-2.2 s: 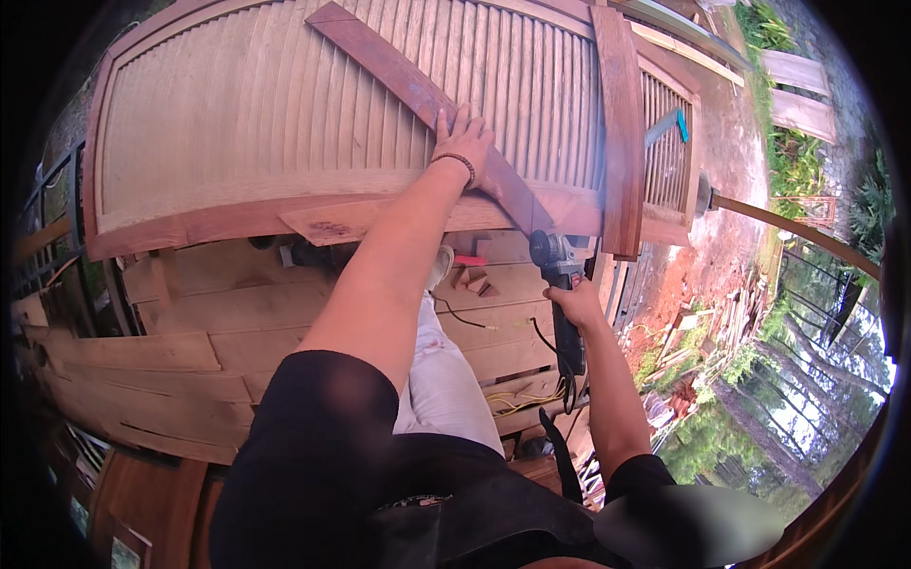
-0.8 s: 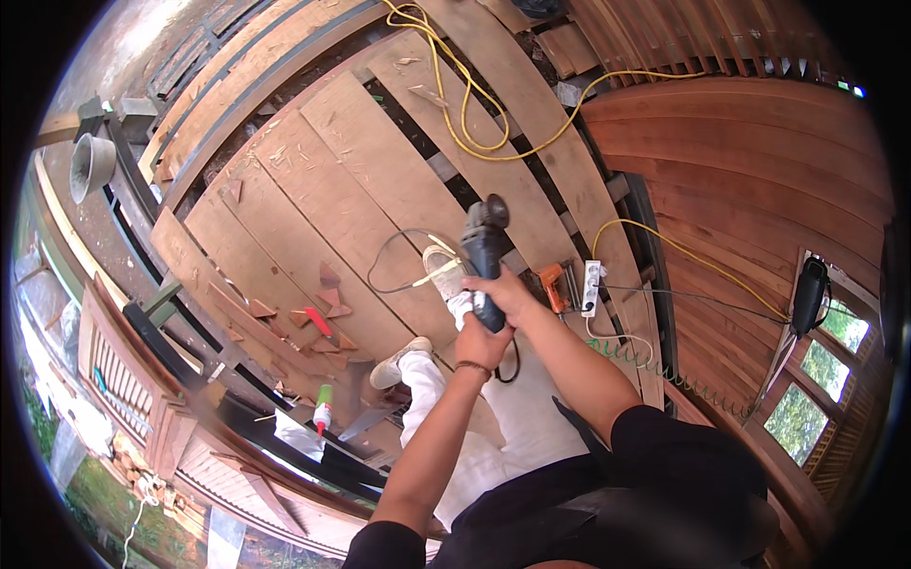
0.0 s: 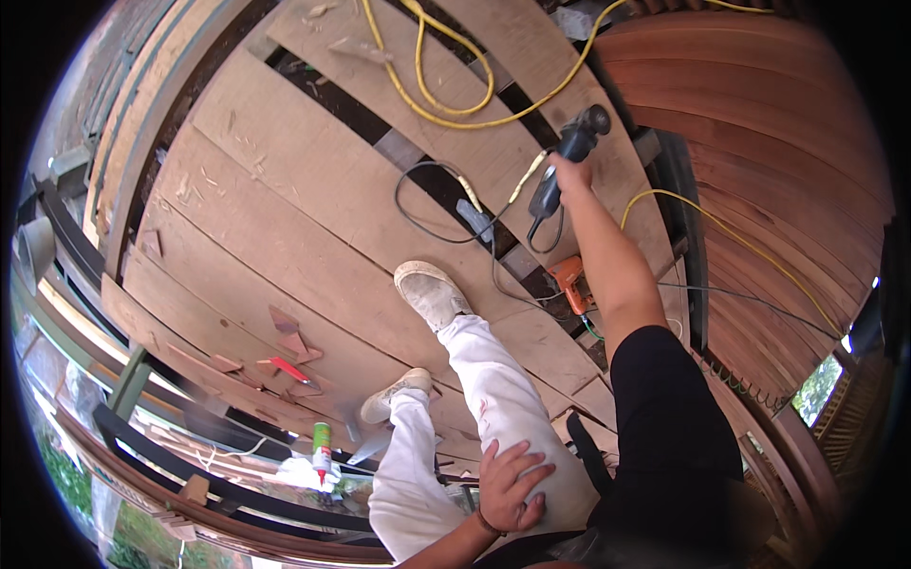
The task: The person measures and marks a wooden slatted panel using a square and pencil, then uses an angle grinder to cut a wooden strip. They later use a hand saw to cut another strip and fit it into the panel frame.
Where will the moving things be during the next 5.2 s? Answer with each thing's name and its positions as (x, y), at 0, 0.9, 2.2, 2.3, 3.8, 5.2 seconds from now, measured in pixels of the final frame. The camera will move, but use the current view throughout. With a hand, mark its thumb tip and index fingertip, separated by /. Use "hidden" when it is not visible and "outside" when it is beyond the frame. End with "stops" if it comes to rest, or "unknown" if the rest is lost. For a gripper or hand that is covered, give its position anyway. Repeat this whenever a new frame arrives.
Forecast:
dark reddish wooden strip: (287, 563) (287, 563) outside outside (295, 543) (296, 555)
hand saw with reddish-brown handle: (372, 447) (372, 447) hidden hidden (417, 412) (353, 521)
left hand: (544, 495)/(553, 470) (558, 440)/(552, 417) (331, 543)/(307, 544) (329, 543)/(305, 544) (272, 537)/(276, 529) (275, 530)/(276, 519)
right hand: (549, 156)/(558, 160) (502, 305)/(504, 287) (291, 525)/(293, 521) (295, 523)/(297, 520) (428, 435)/(426, 428) outside

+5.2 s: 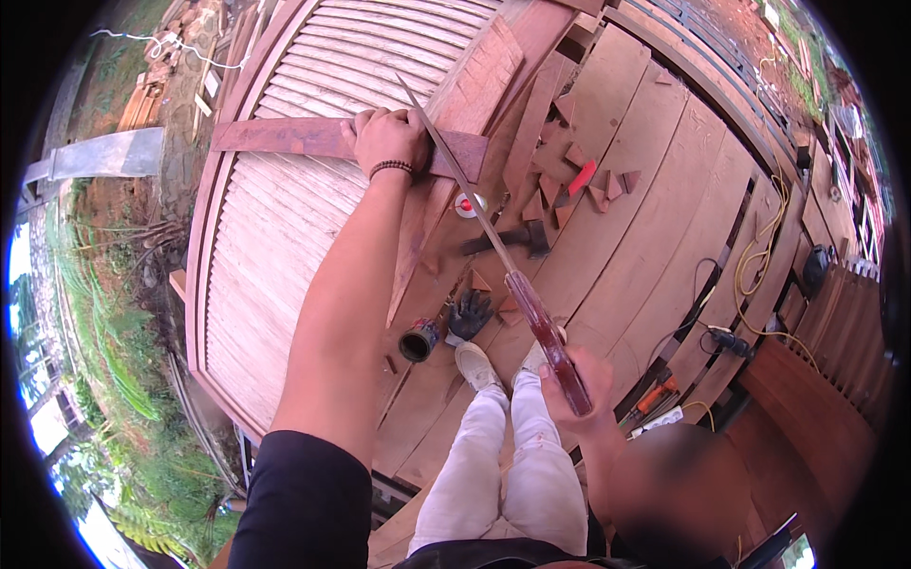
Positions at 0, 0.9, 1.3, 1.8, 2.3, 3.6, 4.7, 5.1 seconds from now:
hand saw with reddish-brown handle: (501, 256) (507, 290) (514, 292) (493, 210) (493, 182) (476, 205) (486, 227) (487, 236)
right hand: (545, 376)/(555, 374) (557, 396)/(564, 392) (553, 392)/(563, 392) (532, 311)/(544, 317) (538, 301)/(544, 302) (520, 323)/(525, 320) (523, 343)/(528, 338) (527, 337)/(533, 336)

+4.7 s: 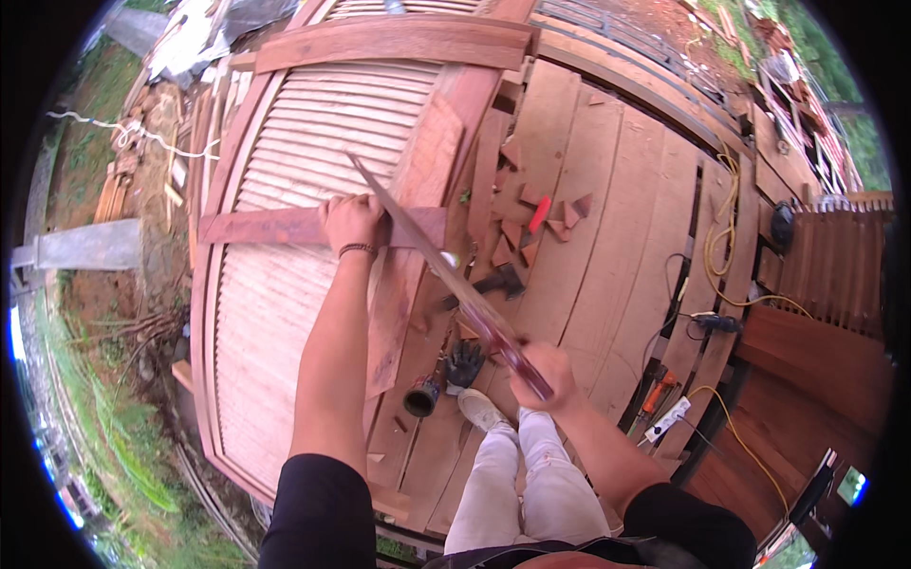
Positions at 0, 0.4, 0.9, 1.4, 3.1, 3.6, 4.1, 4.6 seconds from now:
hand saw with reddish-brown handle: (455, 284) (458, 292) (410, 243) (429, 276) (475, 322) (474, 317) (427, 246) (420, 239)
right hand: (511, 376)/(514, 370) (513, 369)/(517, 367) (481, 336)/(484, 329) (499, 365)/(501, 357) (491, 352)/(487, 341) (532, 388)/(528, 381) (492, 331)/(494, 326) (488, 334)/(490, 334)

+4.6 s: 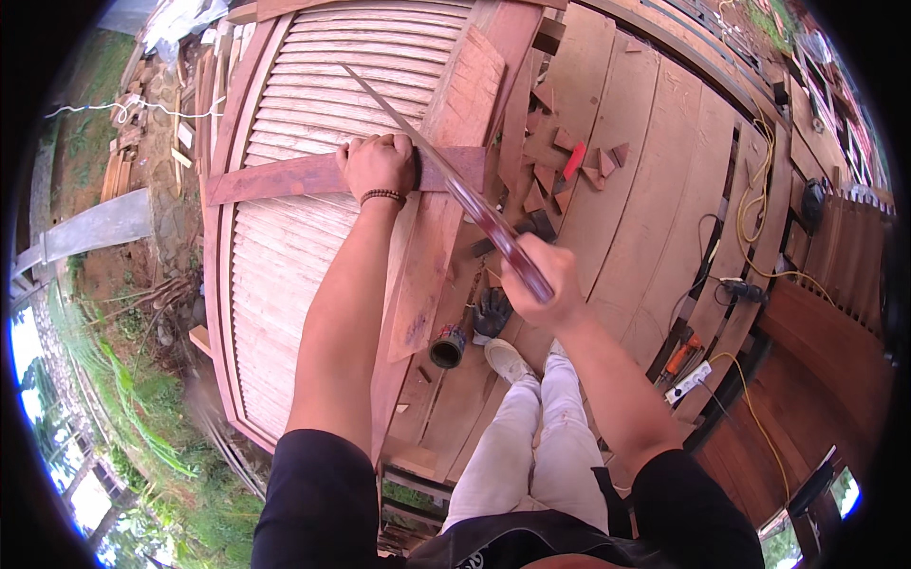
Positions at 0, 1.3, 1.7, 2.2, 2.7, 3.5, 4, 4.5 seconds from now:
dark reddish wooden strip: (344, 172) (337, 181) (334, 183) (330, 184) (336, 180) (334, 179) (340, 174) (323, 182)
hand saw with reddish-brown handle: (455, 185) (484, 246) (482, 244) (524, 287) (498, 252) (488, 236) (462, 204) (492, 229)
left hand: (396, 135)/(390, 151) (386, 140)/(381, 156) (382, 142)/(379, 158) (376, 146)/(372, 159) (389, 138)/(378, 153) (380, 138)/(374, 151) (379, 140)/(378, 153) (382, 146)/(381, 161)
right hand: (530, 292)/(533, 291) (553, 346)/(558, 340) (546, 333)/(551, 329) (590, 382)/(592, 378) (566, 343)/(574, 342) (562, 328)/(564, 324) (543, 309)/(546, 306) (570, 331)/(576, 326)

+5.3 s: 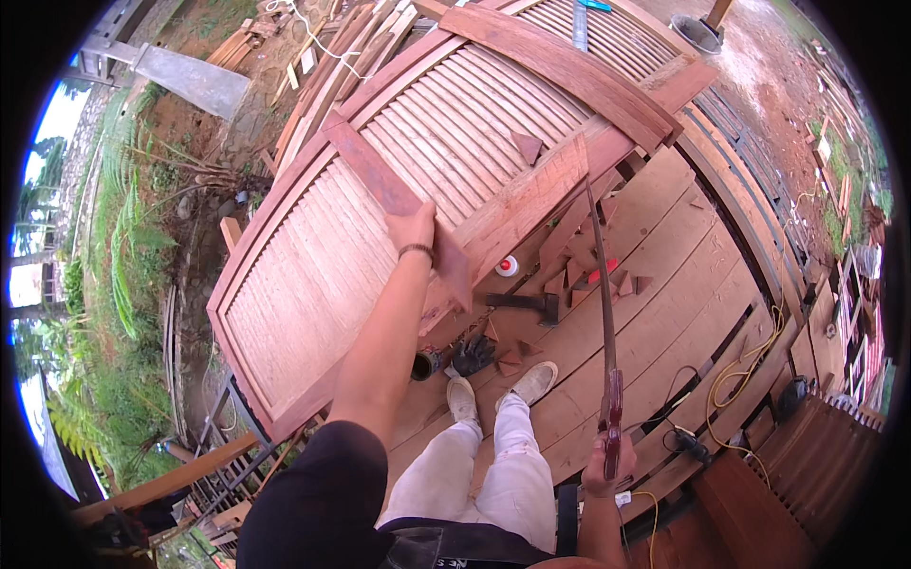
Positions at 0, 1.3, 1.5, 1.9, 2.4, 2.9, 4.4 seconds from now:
dark reddish wooden strip: (403, 206) (509, 211) (512, 227) (509, 226) (512, 225) (506, 223) (505, 224)
hand saw with reddish-brown handle: (609, 339) (581, 261) (587, 256) (582, 265) (578, 232) (571, 266) (566, 235)
left hand: (433, 209)/(397, 214) (535, 228)/(501, 188) (545, 219)/(509, 190) (546, 219)/(510, 192) (545, 219)/(511, 190) (545, 219)/(514, 186) (538, 226)/(507, 194)
right hand: (600, 443)/(602, 440) (572, 351)/(574, 357) (582, 340)/(583, 348) (577, 353)/(580, 358) (569, 323)/(572, 326) (569, 347)/(570, 351) (561, 324)/(563, 328)

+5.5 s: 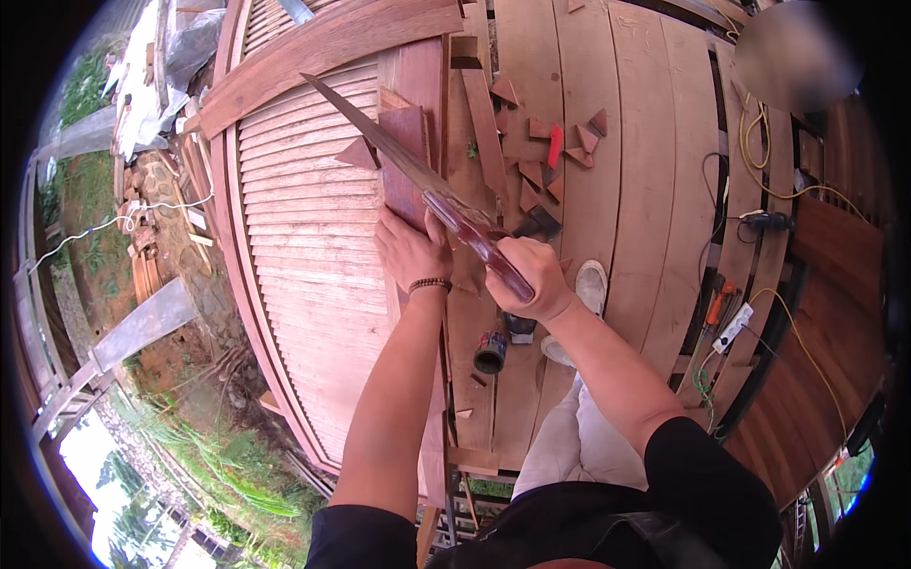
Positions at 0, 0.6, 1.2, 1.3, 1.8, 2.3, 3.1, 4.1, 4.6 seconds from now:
dark reddish wooden strip: (410, 228) (401, 234) (406, 230) (398, 234) (399, 234) (404, 231) (412, 224) (408, 261) (409, 262)
hand saw with reddish-brown handle: (427, 188) (490, 258) (420, 190) (478, 255) (485, 249) (424, 181) (421, 180) (443, 240) (505, 286)
right hand: (502, 284)/(510, 276) (556, 342)/(557, 335) (499, 289)/(508, 280) (539, 335)/(542, 327) (550, 335)/(552, 326) (500, 272)/(502, 265) (502, 277)/(504, 268) (525, 320)/(530, 316) (575, 368)/(578, 364)

